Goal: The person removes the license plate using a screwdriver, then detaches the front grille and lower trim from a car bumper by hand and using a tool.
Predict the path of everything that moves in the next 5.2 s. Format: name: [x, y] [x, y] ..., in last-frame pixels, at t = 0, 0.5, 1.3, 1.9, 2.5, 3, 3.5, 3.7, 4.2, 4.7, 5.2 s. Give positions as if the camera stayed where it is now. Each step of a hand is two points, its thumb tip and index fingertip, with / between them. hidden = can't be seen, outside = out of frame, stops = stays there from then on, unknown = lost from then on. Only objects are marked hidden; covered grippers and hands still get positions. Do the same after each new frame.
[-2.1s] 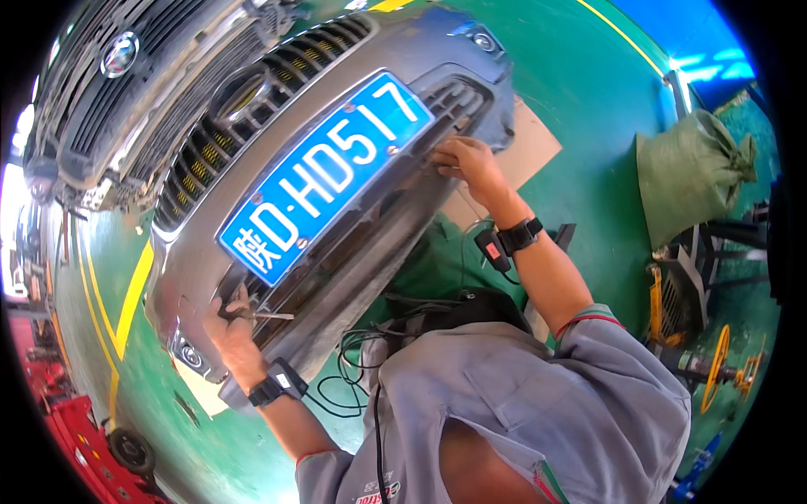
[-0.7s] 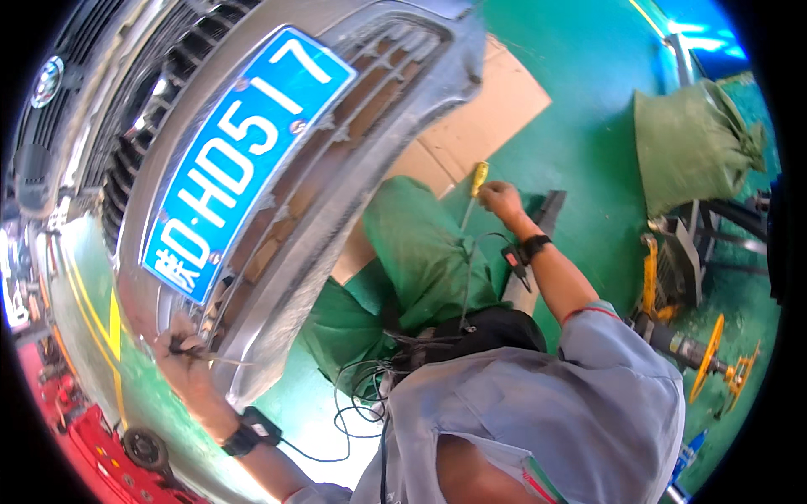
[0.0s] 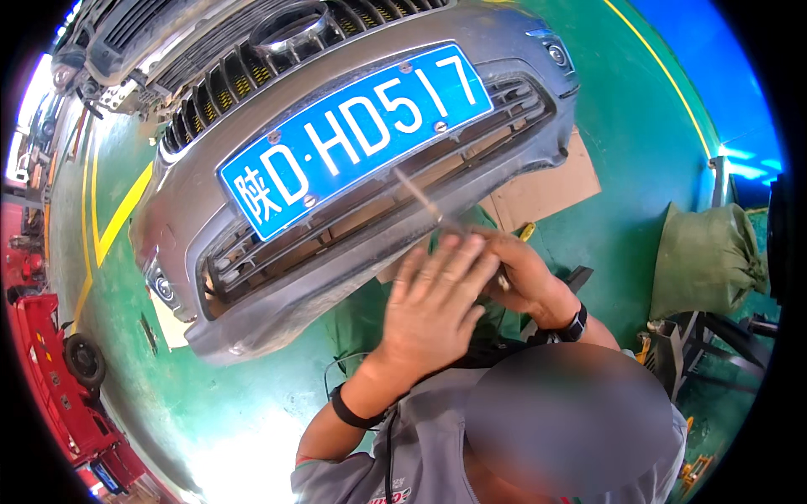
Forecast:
dark-handled screwdriver: [444, 220] [495, 174] [488, 161] [475, 167] [470, 175] [468, 181] [486, 153] [485, 145] [499, 104] [495, 103] [479, 153]
left hand: [475, 305]/[488, 254] [363, 256]/[327, 242] [378, 261]/[331, 244] stops
right hand: [480, 232]/[452, 233] [516, 194]/[504, 174] [508, 181]/[500, 164] [487, 191]/[492, 179] [469, 199]/[490, 199] [485, 189]/[479, 214] [512, 164]/[508, 141] [511, 163]/[496, 136] [510, 60]/[505, 55] [523, 94]/[516, 90] [503, 141]/[503, 133]

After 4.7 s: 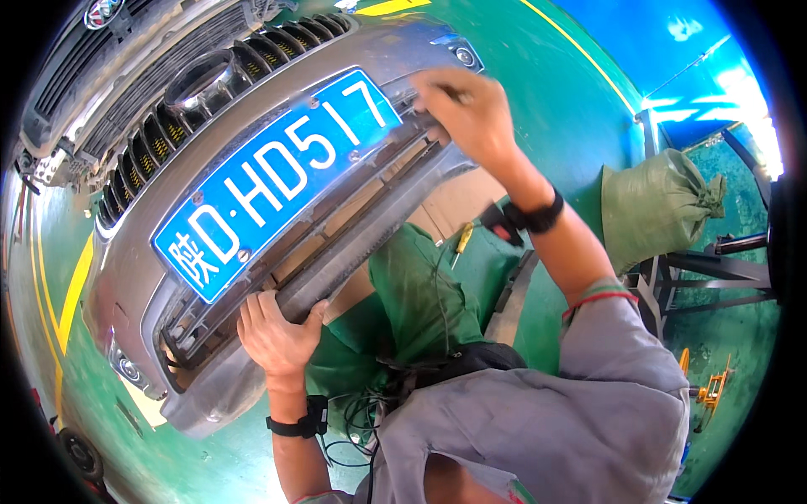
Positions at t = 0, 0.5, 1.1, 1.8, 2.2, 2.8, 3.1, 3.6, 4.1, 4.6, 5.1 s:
dark-handled screwdriver: [406, 118] [398, 172] [419, 112] [364, 263] [298, 278] [276, 282] [289, 291] [274, 287] [267, 281] [263, 283] [275, 294]
right hand: [433, 104]/[425, 101] [420, 155]/[419, 147] [484, 67]/[472, 78] [409, 280]/[396, 272] [344, 293]/[329, 289] [310, 287]/[293, 282] [283, 284]/[275, 280] [301, 276]/[288, 272] [296, 273]/[282, 266] [297, 282]/[282, 275] [312, 300]/[294, 293]

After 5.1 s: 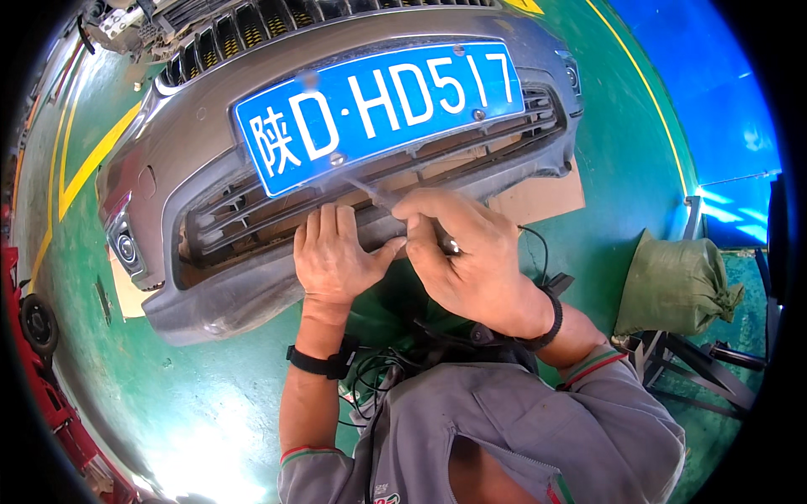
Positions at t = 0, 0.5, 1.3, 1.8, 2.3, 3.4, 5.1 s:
dark-handled screwdriver: [386, 200] [388, 186] [378, 191] [377, 175] [380, 212] [387, 205] [375, 169]
right hand: [422, 223]/[414, 205] [425, 205]/[421, 186] [414, 212]/[408, 199] [381, 209]/[380, 190] [408, 261]/[407, 227] [409, 207]/[398, 234] [399, 165]/[388, 160]

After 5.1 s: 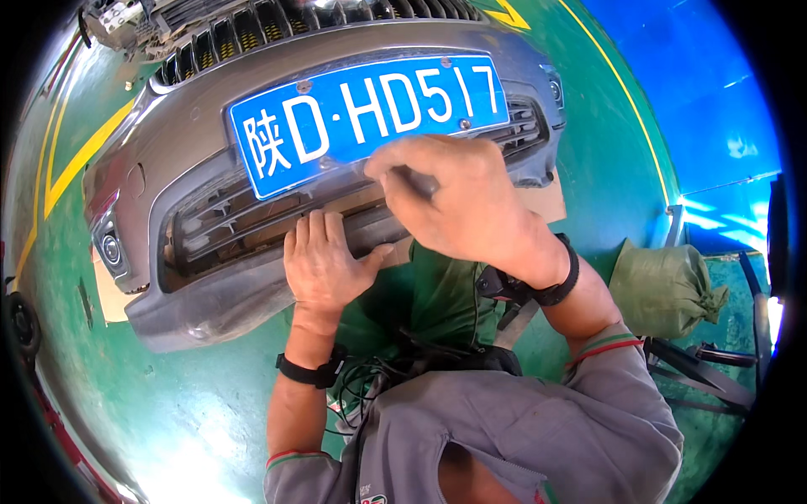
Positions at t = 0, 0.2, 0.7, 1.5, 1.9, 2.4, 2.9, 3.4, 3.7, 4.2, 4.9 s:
dark-handled screwdriver: [368, 169] [372, 150] [343, 126] [330, 93] [336, 83] [374, 199] [374, 212] [372, 219] [374, 214] [373, 218] [372, 179]
left hand: [384, 242]/[340, 224] [389, 239]/[341, 224] [385, 238]/[338, 218] [384, 240]/[338, 221] [384, 238]/[340, 218] [385, 241]/[340, 221] [373, 245]/[342, 215] [362, 253]/[335, 213] [359, 254]/[338, 216] [360, 253]/[339, 215] [368, 250]/[339, 217]
right hand: [391, 165]/[380, 161] [378, 136]/[368, 134] [348, 77]/[337, 75] [311, 30]/[320, 51] [318, 35]/[329, 50] [402, 242]/[392, 216] [407, 245]/[402, 235] [385, 257]/[399, 248] [404, 231]/[401, 244] [381, 246]/[399, 247] [414, 191]/[400, 180]

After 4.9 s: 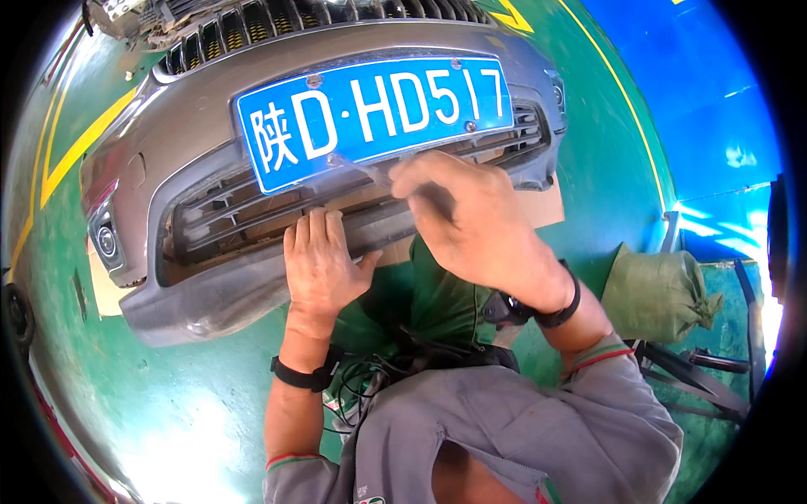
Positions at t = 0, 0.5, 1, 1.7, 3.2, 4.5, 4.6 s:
dark-handled screwdriver: [382, 178] [373, 168] [393, 148] [361, 117] [377, 178] [390, 203] [392, 201]
right hand: [423, 191]/[410, 180] [407, 164]/[395, 170] [424, 123]/[412, 139] [343, 27]/[363, 40] [410, 210]/[401, 190] [418, 206]/[414, 241] [416, 208]/[416, 243]

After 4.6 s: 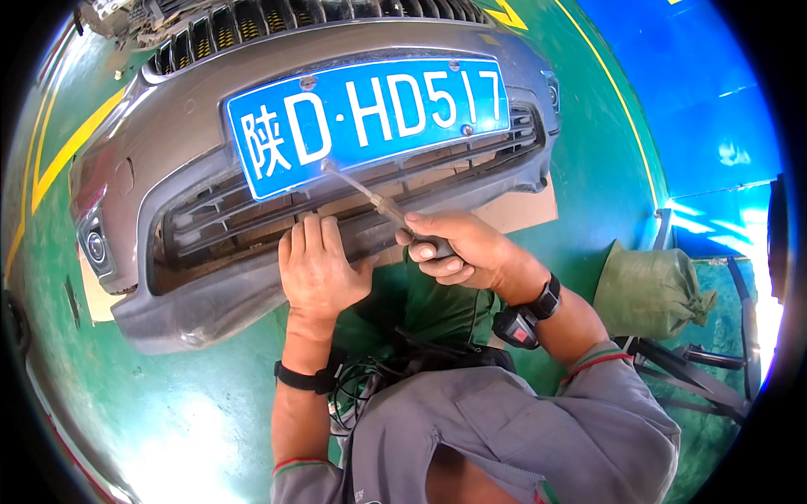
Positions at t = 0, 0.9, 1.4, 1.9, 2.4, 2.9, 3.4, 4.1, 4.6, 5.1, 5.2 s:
dark-handled screwdriver: [385, 207] [383, 210] [383, 206] [387, 203] [381, 162] [351, 137] [271, 121] [267, 99] [258, 117] [252, 155] [258, 163]
right hand: [410, 213]/[410, 249] [405, 212]/[412, 246] [398, 229]/[420, 232] [410, 219]/[426, 215] [404, 167]/[370, 163] [323, 61]/[331, 66] [178, 46]/[189, 53] [197, 60]/[208, 63] [175, 82]/[205, 99] [160, 161]/[195, 160] [168, 141]/[206, 149]

